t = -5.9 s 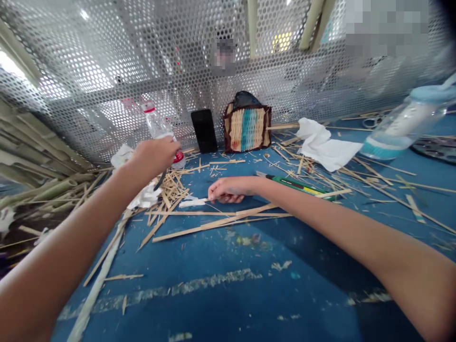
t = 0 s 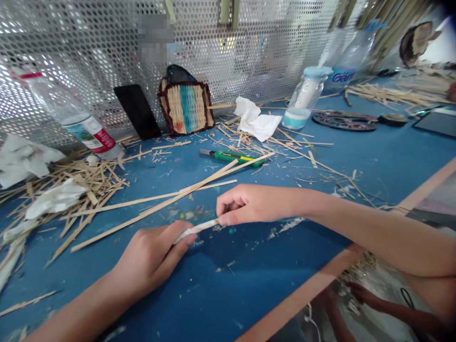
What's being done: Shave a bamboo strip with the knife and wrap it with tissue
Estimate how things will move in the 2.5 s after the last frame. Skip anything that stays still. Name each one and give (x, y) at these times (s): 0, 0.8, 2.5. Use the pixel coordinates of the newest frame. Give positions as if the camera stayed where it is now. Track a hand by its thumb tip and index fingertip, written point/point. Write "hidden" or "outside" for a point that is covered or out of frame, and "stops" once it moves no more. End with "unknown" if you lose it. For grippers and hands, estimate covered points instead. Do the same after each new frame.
tissue-wrapped bamboo strip: (199, 228) (190, 219) (199, 213)
left hand: (190, 241)/(195, 239) (155, 192)/(163, 205) (89, 185)/(94, 179)
right hand: (220, 226)/(225, 228) (218, 221)/(227, 226) (220, 209)/(226, 212)

